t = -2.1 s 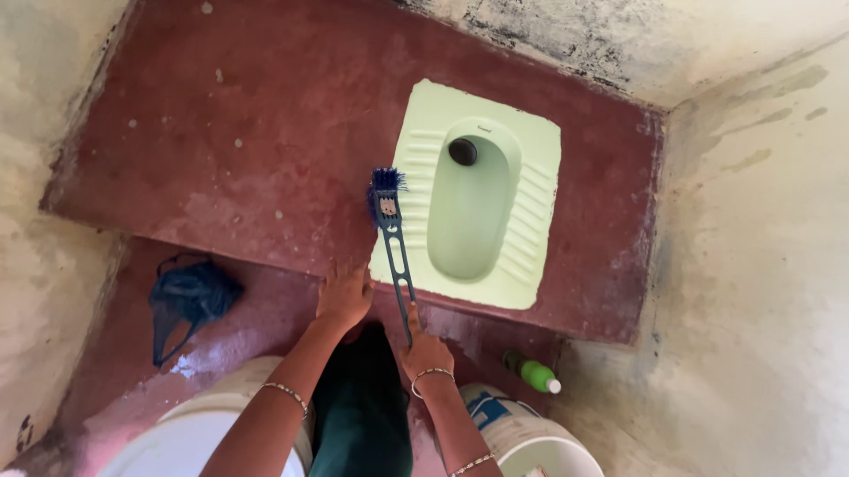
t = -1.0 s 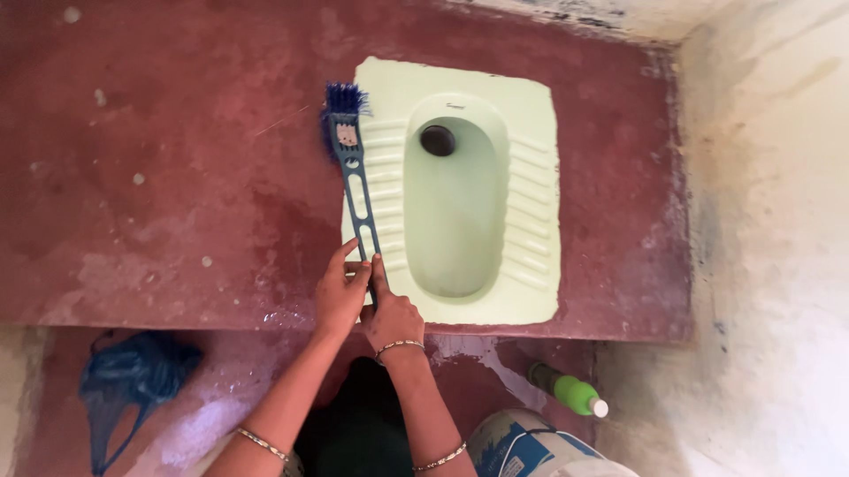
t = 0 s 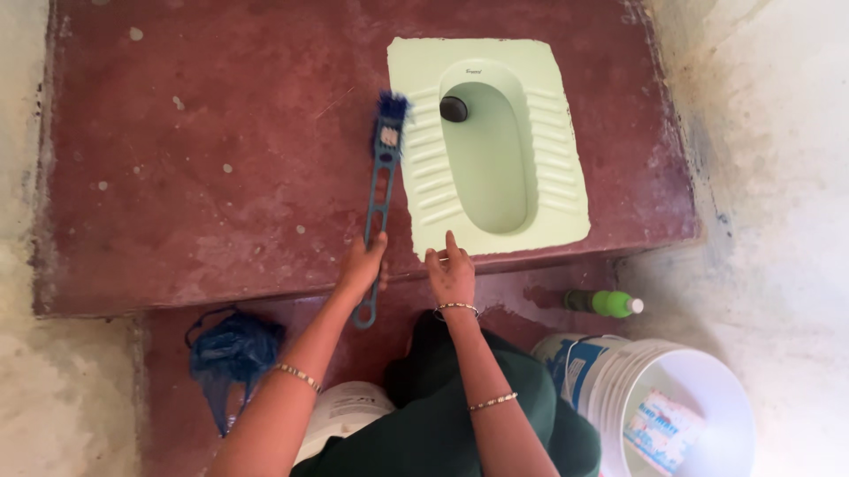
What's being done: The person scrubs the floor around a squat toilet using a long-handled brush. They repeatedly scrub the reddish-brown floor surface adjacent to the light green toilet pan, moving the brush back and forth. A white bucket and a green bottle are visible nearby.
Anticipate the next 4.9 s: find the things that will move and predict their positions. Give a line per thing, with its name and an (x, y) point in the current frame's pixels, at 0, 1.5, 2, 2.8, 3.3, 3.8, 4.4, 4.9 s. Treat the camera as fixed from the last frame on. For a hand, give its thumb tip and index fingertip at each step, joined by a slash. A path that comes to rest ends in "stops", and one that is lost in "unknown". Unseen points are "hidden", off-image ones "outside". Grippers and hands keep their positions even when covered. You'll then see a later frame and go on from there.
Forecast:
long-handled blue scrub brush: (379, 205) (440, 286) (476, 285) (506, 297) (520, 287) (475, 278) (491, 279) (527, 275)
left hand: (384, 234)/(379, 247) (390, 321)/(364, 314) (427, 315)/(402, 311) (477, 313)/(457, 309) (497, 298)/(479, 294) (448, 285)/(427, 280) (471, 283)/(448, 280) (512, 286)/(488, 276)
right hand: (428, 253)/(449, 232) (568, 306)/(582, 285) (597, 315)/(608, 294) (617, 317)/(628, 297) (609, 317)/(621, 295) (611, 314)/(624, 293) (600, 314)/(613, 293) (564, 314)/(571, 293)

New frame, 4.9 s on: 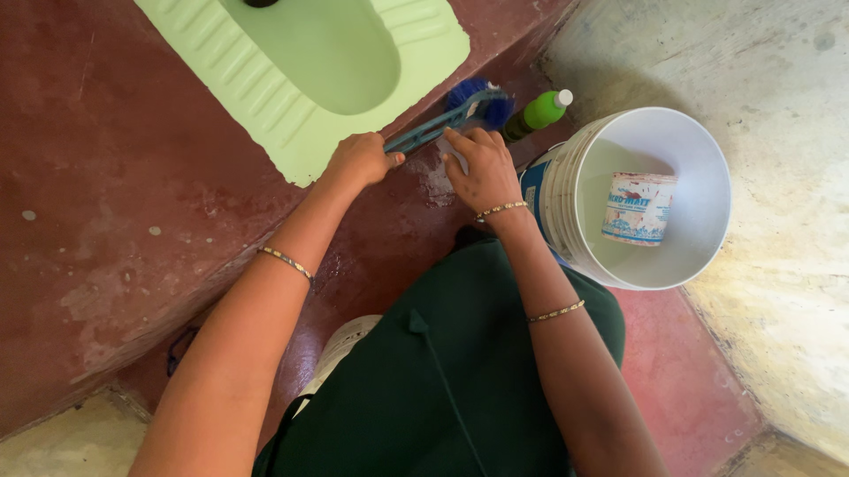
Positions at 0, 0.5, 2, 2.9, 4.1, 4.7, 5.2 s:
long-handled blue scrub brush: (415, 136) (436, 159) (434, 170) (451, 169) (459, 157) (370, 229) (385, 202)
left hand: (403, 159)/(376, 162) (417, 198)/(415, 202) (365, 168)/(365, 154) (377, 166)/(381, 151) (390, 165)/(395, 156) (359, 168)/(365, 155) (339, 177)/(345, 166)
right hand: (450, 160)/(448, 131) (444, 183)/(436, 177) (398, 182)/(402, 175) (414, 190)/(418, 186) (434, 173)/(434, 177) (327, 257)/(325, 252) (350, 216)/(352, 218)

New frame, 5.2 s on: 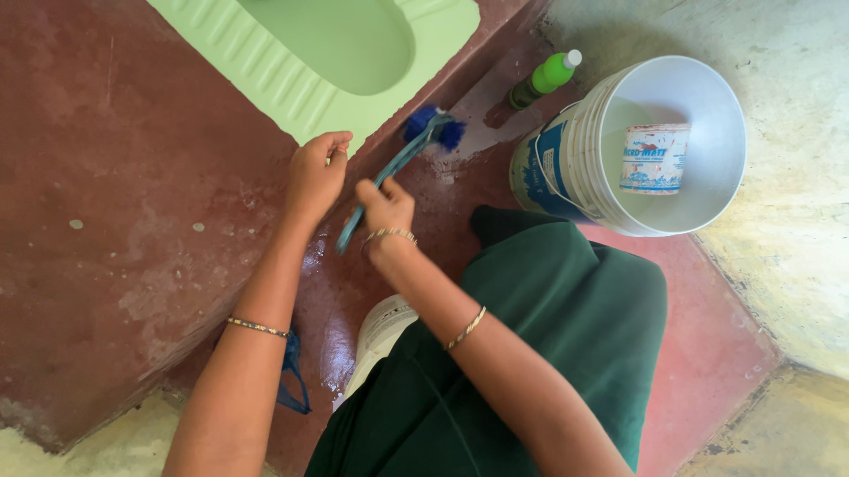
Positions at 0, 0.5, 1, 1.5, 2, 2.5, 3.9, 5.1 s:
long-handled blue scrub brush: (391, 168) (479, 85) (439, 127) (428, 159) (423, 151) (380, 173) (308, 218) (343, 210)
left hand: (343, 146)/(347, 135) (365, 132)/(372, 120) (404, 141)/(402, 139) (422, 182)/(421, 193) (426, 162)/(421, 170) (363, 183)/(363, 182) (284, 233)/(277, 228) (320, 229)/(307, 232)
right hand: (359, 185)/(361, 188) (452, 103)/(453, 103) (403, 167)/(402, 158) (392, 211)/(394, 207) (405, 187)/(395, 180) (506, 154)/(498, 141) (507, 152)/(496, 146) (511, 144)/(498, 138)

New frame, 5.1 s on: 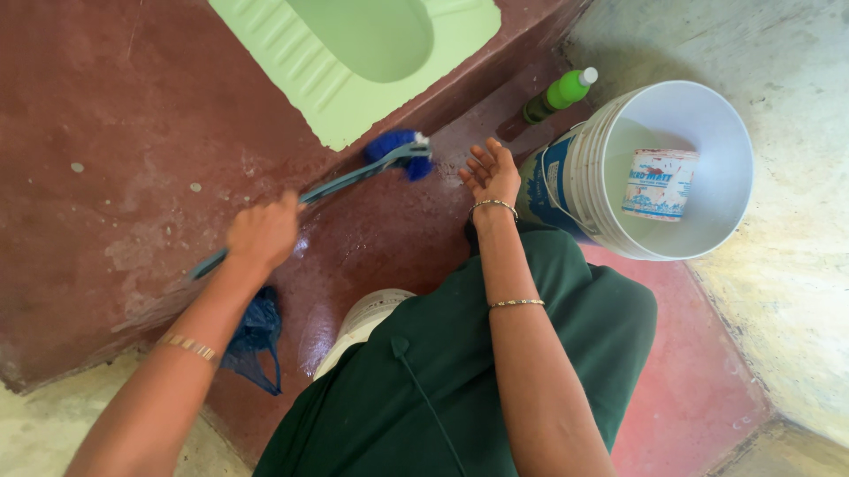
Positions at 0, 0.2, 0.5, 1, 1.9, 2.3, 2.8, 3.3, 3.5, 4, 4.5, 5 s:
long-handled blue scrub brush: (325, 191) (366, 158) (437, 118) (404, 129) (432, 114) (398, 118) (323, 171) (409, 120) (428, 116) (341, 162) (413, 116) (472, 113)
left hand: (299, 206)/(285, 207) (349, 169)/(335, 170) (427, 127)/(417, 128) (385, 141)/(382, 123) (419, 124)/(403, 127) (377, 129)/(362, 139) (294, 188)/(278, 193) (392, 129)/(376, 139) (420, 120)/(405, 131) (317, 175)/(298, 182) (398, 125)/(379, 135) (469, 123)/(459, 136)
right hand: (499, 147)/(488, 140) (501, 147)/(488, 139) (504, 145)/(490, 137) (516, 140)/(499, 133) (513, 139)/(497, 131) (513, 140)/(496, 132) (508, 138)/(492, 131) (504, 139)/(488, 134) (498, 140)/(483, 137) (497, 143)/(481, 139) (497, 138)/(481, 134) (490, 140)/(479, 139)

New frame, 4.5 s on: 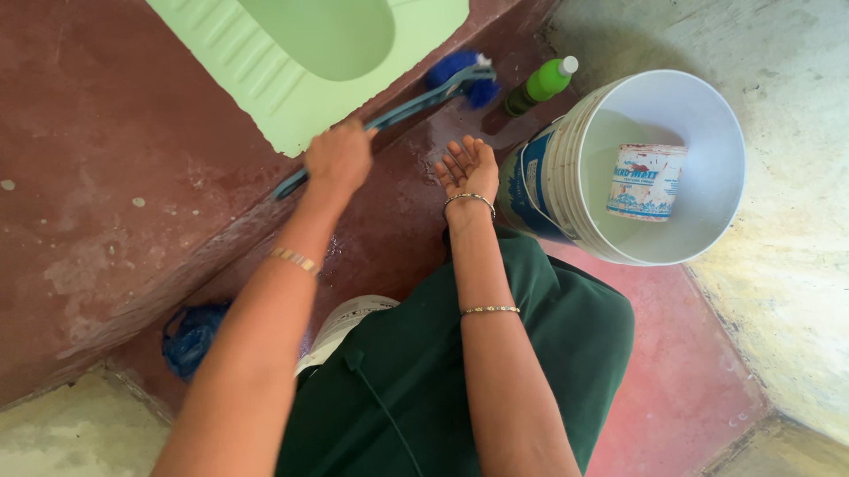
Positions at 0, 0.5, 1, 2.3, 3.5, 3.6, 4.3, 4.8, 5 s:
long-handled blue scrub brush: (390, 119) (455, 114) (440, 133) (432, 140) (389, 171) (366, 180) (367, 174) (337, 198) (375, 173)
left hand: (373, 130)/(353, 141) (452, 125)/(442, 139) (433, 146)/(436, 162) (431, 146)/(435, 160) (355, 121)/(350, 99) (345, 122)/(341, 102) (308, 152)/(305, 128) (307, 153)/(305, 130) (300, 155)/(296, 131)
right hand: (480, 142)/(464, 137) (474, 144)/(462, 143) (433, 148)/(414, 156) (431, 154)/(413, 150) (377, 183)/(377, 176) (355, 190)/(356, 187) (351, 182)/(352, 178) (312, 214)/(314, 205) (355, 182)/(362, 180)

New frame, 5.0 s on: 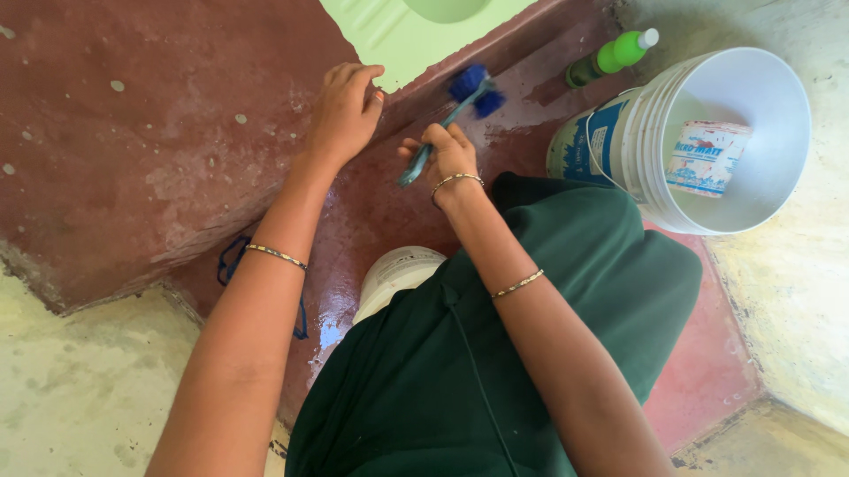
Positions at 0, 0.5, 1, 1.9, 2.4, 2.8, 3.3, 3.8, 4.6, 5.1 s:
long-handled blue scrub brush: (446, 123) (392, 146) (380, 151) (401, 137) (502, 104) (457, 131) (510, 98) (473, 102) (490, 79) (502, 59)
left hand: (378, 97)/(377, 71) (353, 89)/(352, 63) (337, 88)/(336, 62) (371, 65)/(374, 39) (415, 67)/(421, 42) (437, 77)/(446, 54) (445, 79)/(453, 57) (447, 87)/(458, 63) (452, 80)/(462, 56) (456, 67)/(463, 43)
right hand: (425, 130)/(432, 129) (373, 158)/(376, 157) (359, 166)/(364, 165) (365, 165)/(374, 153) (474, 126)/(479, 108) (418, 165)/(424, 145) (479, 123)/(499, 103) (439, 125)/(451, 104) (451, 107)/(479, 92) (457, 83)/(496, 62)

